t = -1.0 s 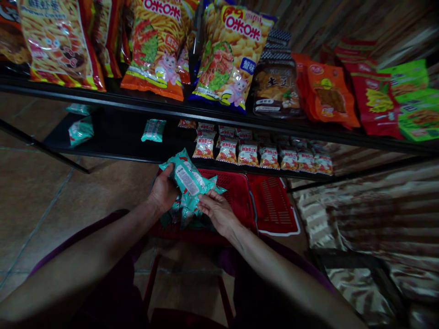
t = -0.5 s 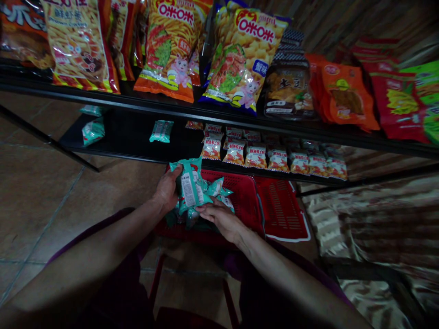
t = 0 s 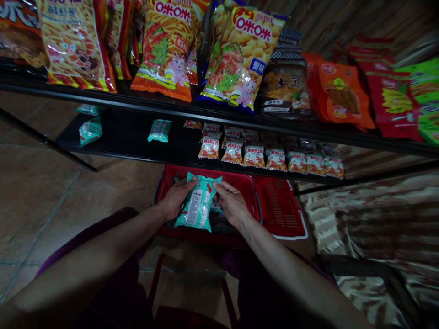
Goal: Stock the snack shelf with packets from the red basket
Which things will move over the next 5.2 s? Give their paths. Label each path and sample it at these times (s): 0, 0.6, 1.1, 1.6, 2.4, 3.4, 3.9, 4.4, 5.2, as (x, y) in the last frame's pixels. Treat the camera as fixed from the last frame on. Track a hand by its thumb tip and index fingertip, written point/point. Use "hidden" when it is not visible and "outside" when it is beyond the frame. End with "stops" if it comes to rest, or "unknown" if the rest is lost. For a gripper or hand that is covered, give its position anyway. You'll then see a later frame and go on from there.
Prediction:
teal and white snack packet: (198, 202) (209, 191) (212, 199) (216, 200) (212, 191) (204, 176) (199, 175) (196, 181) (194, 187)
left hand: (200, 177)/(201, 181) (203, 195)/(203, 193) (202, 204)/(203, 195) (206, 208)/(208, 193) (204, 197)/(203, 188) (202, 192)/(198, 182) (196, 190)/(192, 178) (201, 189)/(205, 180) (183, 175)/(184, 177)
right hand: (212, 183)/(215, 187) (225, 178)/(226, 176) (224, 179)/(222, 182) (227, 177)/(229, 183) (229, 176)/(233, 182) (209, 190)/(215, 188) (206, 196)/(206, 181) unknown

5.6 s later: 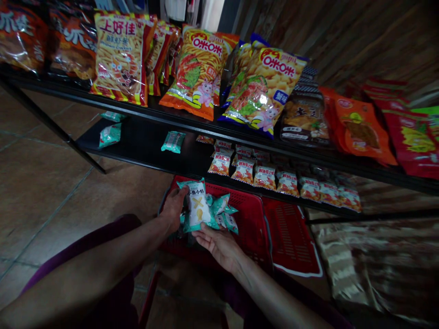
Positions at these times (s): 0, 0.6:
left hand: (189, 187)/(189, 191) (202, 198)/(199, 195)

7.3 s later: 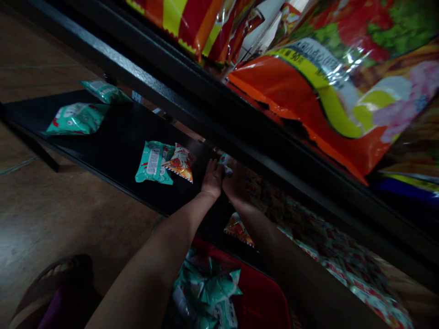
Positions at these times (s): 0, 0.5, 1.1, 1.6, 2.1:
small white and orange snack packet: (180, 163) (180, 161) (201, 170) (218, 197) (216, 203)
left hand: (222, 174)/(227, 169) (213, 188)/(221, 185) (186, 199)/(196, 199) (224, 207)/(225, 205) (229, 212)/(230, 210)

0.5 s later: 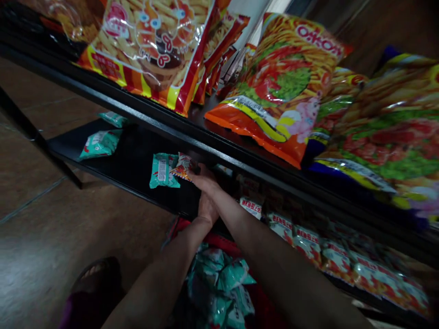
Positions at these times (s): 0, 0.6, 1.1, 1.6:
small white and orange snack packet: (183, 167) (202, 173) (218, 194) (217, 199)
left hand: (214, 187)/(220, 184) (192, 198)/(200, 197) (222, 200)/(224, 199) (227, 204)/(228, 202)
right hand: (186, 173)/(190, 169) (213, 180)/(212, 176) (236, 215)/(234, 207) (241, 228)/(239, 217)

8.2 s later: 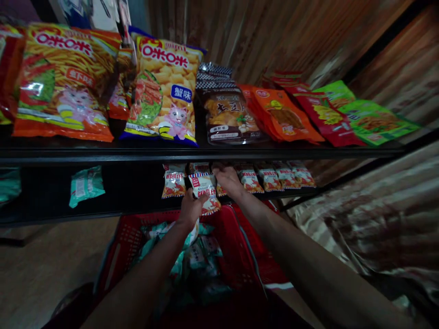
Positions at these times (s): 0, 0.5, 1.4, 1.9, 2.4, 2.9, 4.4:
small white and orange snack packet: (204, 191) (212, 251) (194, 281) (166, 242) (159, 237) (159, 234) (197, 247)
left hand: (208, 195)/(204, 192) (213, 279)/(206, 254) (182, 294)/(186, 276) (165, 246)/(167, 240) (154, 242)/(158, 237) (151, 235)/(154, 230) (201, 272)/(193, 258)
right hand: (211, 168)/(209, 167) (218, 213)/(215, 214) (190, 236)/(189, 236) (194, 229)/(191, 223) (183, 249)/(186, 242) (185, 251)/(182, 233) (204, 244)/(204, 232)

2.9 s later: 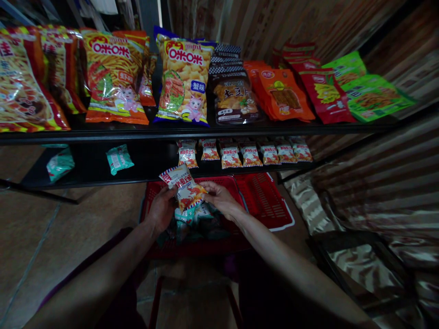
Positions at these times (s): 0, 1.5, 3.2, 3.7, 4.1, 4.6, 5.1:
small white and orange snack packet: (183, 186) (209, 195) (217, 172) (216, 157) (214, 154) stops
left hand: (179, 186)/(180, 184) (211, 207)/(206, 202) (211, 187)/(211, 184) (210, 167)/(209, 165) (209, 166)/(209, 164) (213, 168)/(206, 157) (212, 160)/(205, 151)
right hand: (201, 196)/(198, 188) (213, 191)/(213, 188) (220, 180)/(223, 169) (220, 165)/(222, 154) (218, 163)/(220, 154) (219, 162)/(220, 152) (217, 157)/(220, 148)

